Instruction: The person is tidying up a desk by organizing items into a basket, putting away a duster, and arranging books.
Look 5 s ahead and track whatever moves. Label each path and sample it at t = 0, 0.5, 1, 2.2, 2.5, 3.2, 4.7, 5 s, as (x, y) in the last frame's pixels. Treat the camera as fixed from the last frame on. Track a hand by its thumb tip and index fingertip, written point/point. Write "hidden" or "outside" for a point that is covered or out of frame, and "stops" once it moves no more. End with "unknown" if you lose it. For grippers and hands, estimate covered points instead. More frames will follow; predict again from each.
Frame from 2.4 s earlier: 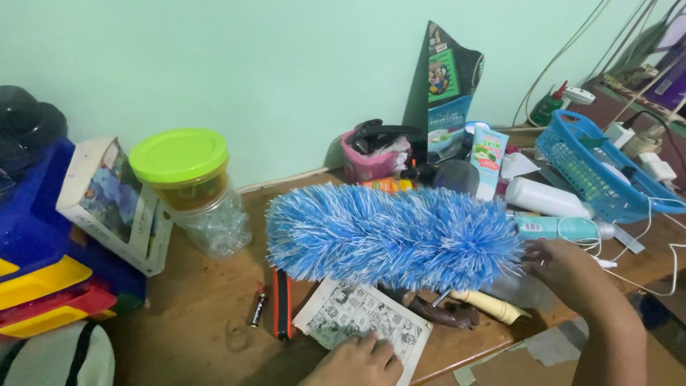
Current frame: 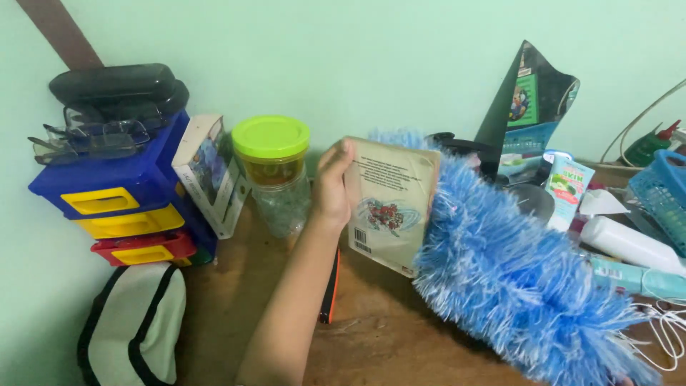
blue fluffy duster: hidden hidden (513, 290) (472, 281) (358, 266) stops
worn paperback comic book: (390, 206) (376, 214) (377, 208) (373, 193) (398, 254) (226, 250) (235, 190) (230, 191)
clear jar with green lid: (277, 175) (277, 175) (277, 175) (277, 175) (277, 175) (277, 175) (260, 181) (244, 168)
left hand: (346, 144)/(364, 154) (347, 141)/(365, 153) (344, 140)/(366, 142) (334, 139)/(361, 133) (388, 216)/(408, 210) (171, 281)/(169, 255) (231, 212)/(222, 218) (241, 213)/(239, 208)

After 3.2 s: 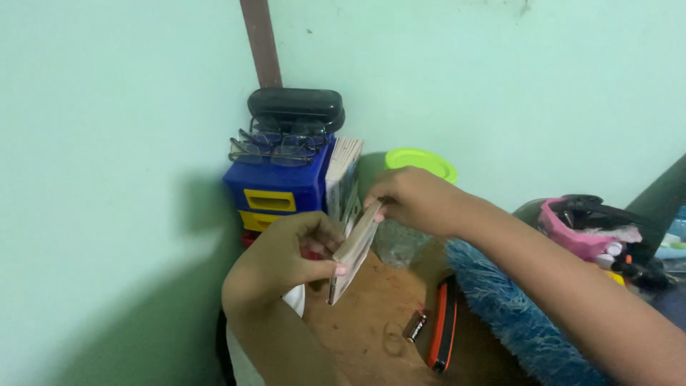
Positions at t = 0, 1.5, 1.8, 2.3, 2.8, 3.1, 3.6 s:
worn paperback comic book: (356, 252) (347, 197) (340, 197) stops
clear jar with green lid: (413, 209) (385, 194) (373, 179) (374, 181) (396, 180) stops
left hand: (341, 272)/(338, 248) (353, 218)/(342, 221) (360, 220)/(354, 215) (374, 220)/(361, 222) (450, 221)/(454, 218) (505, 239)/(511, 217) (630, 330)/(639, 303)
right hand: (378, 219)/(370, 208) (420, 160)/(414, 173) (415, 162)/(409, 166) (384, 201)/(403, 172) (443, 202)/(456, 165) (511, 218)/(515, 184) (641, 302)/(640, 273)

